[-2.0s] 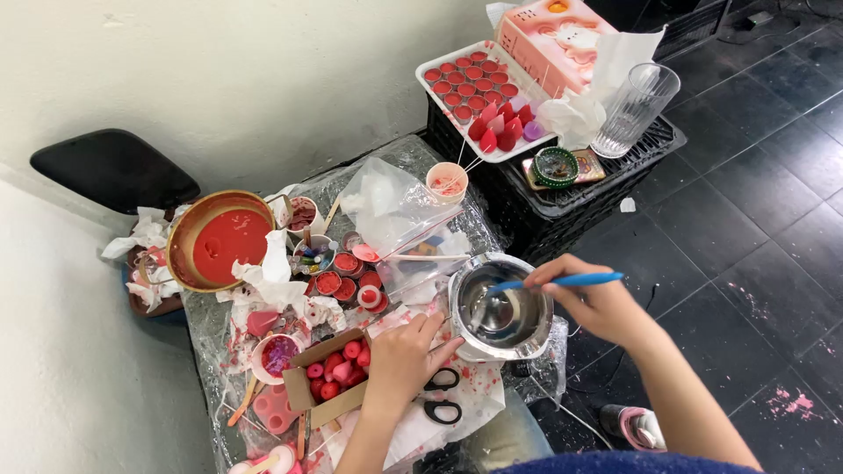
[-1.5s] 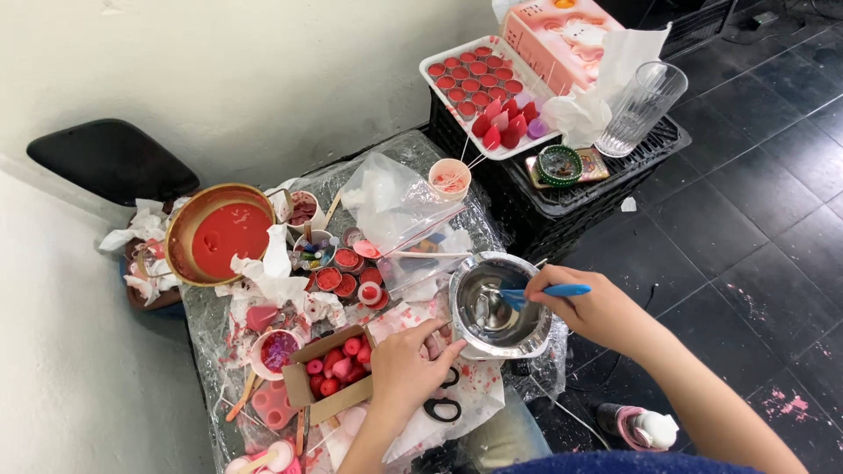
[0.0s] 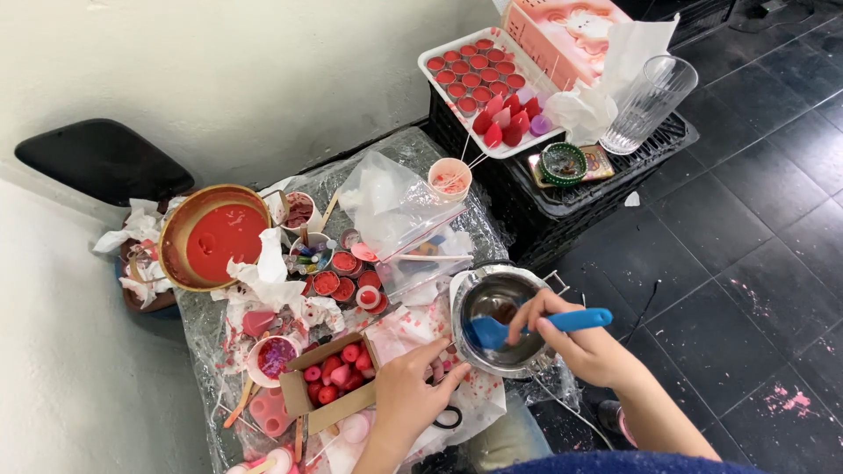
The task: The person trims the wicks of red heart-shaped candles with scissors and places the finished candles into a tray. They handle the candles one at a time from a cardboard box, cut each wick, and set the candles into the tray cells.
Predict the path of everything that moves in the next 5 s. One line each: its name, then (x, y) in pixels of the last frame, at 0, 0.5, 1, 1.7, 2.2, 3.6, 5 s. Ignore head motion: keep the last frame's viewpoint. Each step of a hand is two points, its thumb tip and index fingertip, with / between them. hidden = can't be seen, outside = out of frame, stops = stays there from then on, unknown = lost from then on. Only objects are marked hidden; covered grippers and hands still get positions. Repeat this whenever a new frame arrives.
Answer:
blue silicone spatula: (543, 324) (550, 348) (582, 327) (550, 325) (547, 352) (553, 322) (607, 310)
left hand: (468, 368)/(448, 342) (470, 368)/(450, 342) (471, 371)/(449, 346) (469, 367)/(450, 340) (475, 367)/(452, 342) (474, 370)/(454, 344) (457, 347)/(438, 311)
right hand: (538, 322)/(533, 330) (547, 346)/(543, 351) (570, 336)/(575, 325) (538, 322)/(545, 325) (532, 349)/(549, 350) (550, 314)/(556, 318) (607, 306)/(608, 295)

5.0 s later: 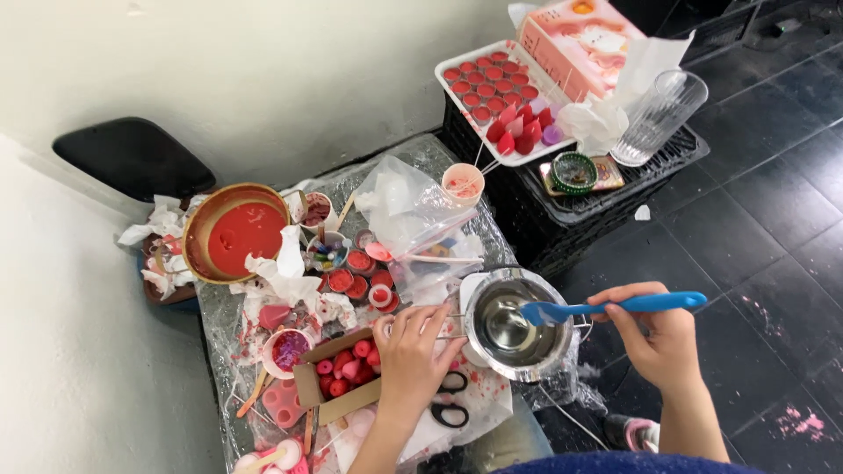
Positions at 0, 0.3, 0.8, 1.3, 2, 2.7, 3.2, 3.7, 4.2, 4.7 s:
blue silicone spatula: (611, 308) (633, 305) (655, 307) (688, 309) (697, 311) (455, 246) (436, 252) stops
left hand: (463, 342)/(445, 307) (465, 343)/(446, 313) (465, 345)/(447, 318) (463, 345)/(446, 316) (465, 344)/(449, 304) (469, 346)/(460, 313) (466, 349)/(460, 311) (479, 385)/(464, 327) (433, 448)/(417, 434) (356, 452)/(337, 439)
right hand: (612, 306)/(613, 295) (637, 295)/(644, 290) (653, 294)/(664, 290) (716, 301)/(710, 298) (770, 305)/(721, 315) (480, 215)/(472, 223) (476, 212)/(497, 209) (528, 294)/(522, 287) (468, 374)/(471, 369) (427, 373)/(429, 357)

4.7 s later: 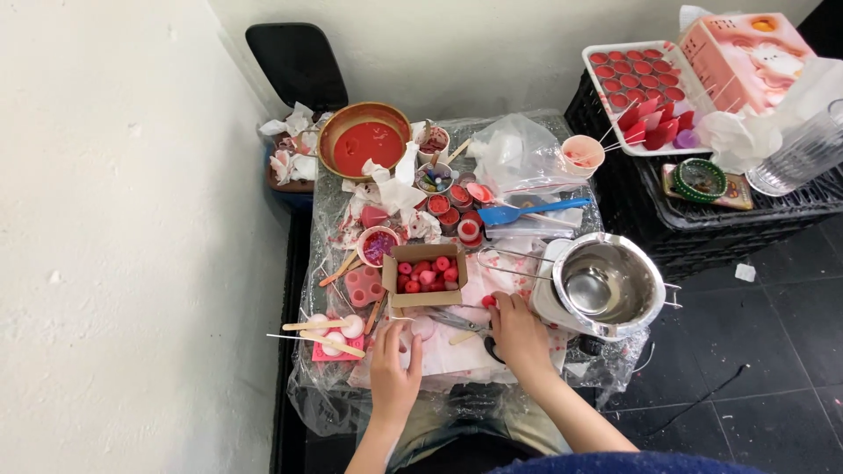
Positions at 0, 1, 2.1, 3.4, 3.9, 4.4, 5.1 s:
red heart-shaped candle: (489, 302) (472, 309) (599, 285) (603, 275) (607, 280) (605, 270) (456, 303)
thin white candle wick: (402, 320) hidden hidden hidden hidden (424, 315) (437, 318)
left hand: (418, 338)/(406, 321) (428, 325)/(429, 313) (429, 327)/(426, 318) (431, 325)/(426, 318) (429, 324)/(427, 316) (427, 323)/(422, 317) (431, 329)/(429, 325)
right hand: (492, 310)/(497, 298) (485, 306)/(467, 310) (600, 286)/(601, 280) (610, 279)/(617, 270) (617, 283)/(613, 272) (609, 278)/(607, 267) (465, 309)/(458, 292)

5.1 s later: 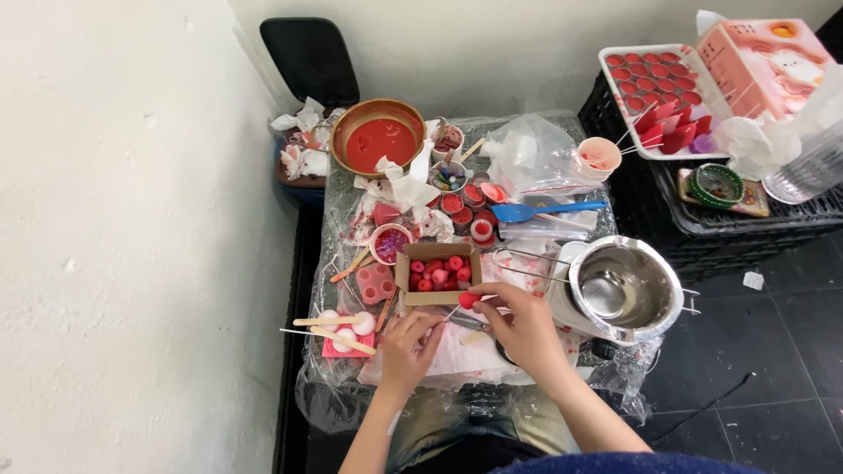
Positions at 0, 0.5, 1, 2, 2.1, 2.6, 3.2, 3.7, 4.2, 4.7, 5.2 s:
red heart-shaped candle: (469, 300) (469, 300) (460, 302) (452, 303) (453, 303) (451, 305) stops
right hand: (477, 307)/(472, 289) (480, 302)/(470, 287) (470, 304)/(461, 290) (457, 306)/(454, 292) (457, 306)/(454, 292) (457, 307)/(454, 292) (454, 315)/(449, 301) (454, 315)/(450, 301) (461, 310)/(455, 296) (454, 317)/(450, 299) (453, 317)/(446, 301)

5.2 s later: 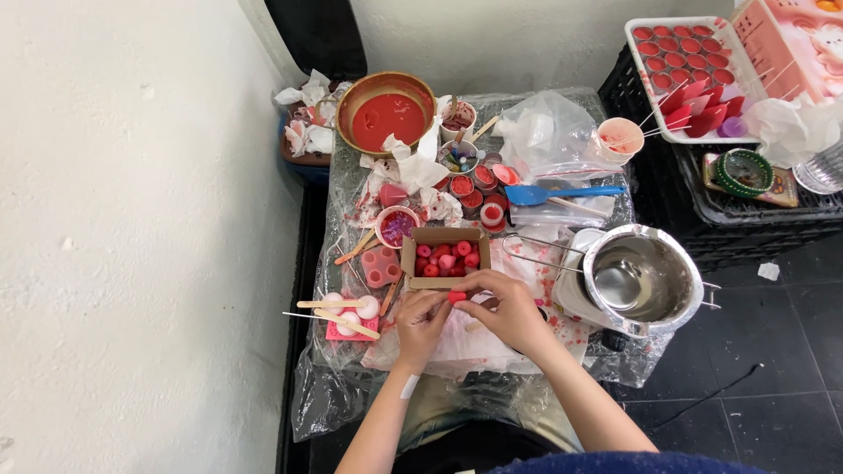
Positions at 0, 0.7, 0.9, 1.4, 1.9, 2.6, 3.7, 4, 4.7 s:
red heart-shaped candle: (457, 296) (462, 298) (463, 293) (463, 295) (474, 277) (485, 292) (490, 308) (475, 315) (427, 338)
left hand: (450, 303)/(449, 295) (452, 302)/(451, 296) (452, 302)/(451, 295) (451, 302)/(451, 295) (449, 302)/(453, 294) (444, 311)/(449, 300) (441, 310)/(436, 294) (464, 336)/(451, 308) (432, 347)/(424, 327)
right hand: (461, 306)/(455, 290) (463, 306)/(460, 290) (468, 302)/(462, 284) (466, 303)/(460, 286) (477, 289)/(474, 268) (502, 279)/(474, 281) (483, 319)/(493, 302) (468, 327)/(478, 305) (460, 323)/(461, 313)

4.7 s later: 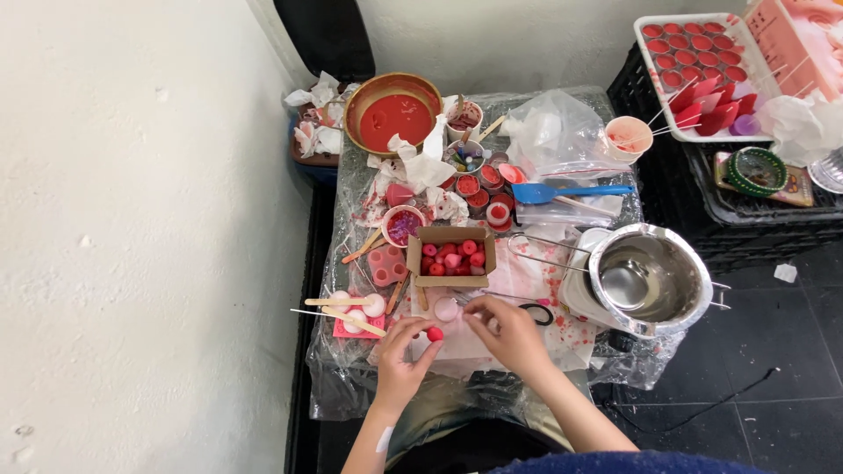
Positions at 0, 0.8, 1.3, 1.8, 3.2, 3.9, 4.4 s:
red heart-shaped candle: (435, 334) (359, 317) (328, 263) (334, 238) (456, 232) (458, 240) (460, 246)
left hand: (439, 343)/(431, 323) (367, 325)/(349, 308) (339, 267)/(326, 249) (343, 244)/(327, 229) (460, 242)/(453, 219) (464, 250)/(458, 229) (467, 252)/(458, 235)
right hand: (467, 319)/(469, 309) (365, 218)/(368, 214) (373, 250)/(370, 233) (343, 173)/(348, 170) (474, 248)/(477, 243) (472, 251)/(474, 244) (475, 254)/(473, 249)

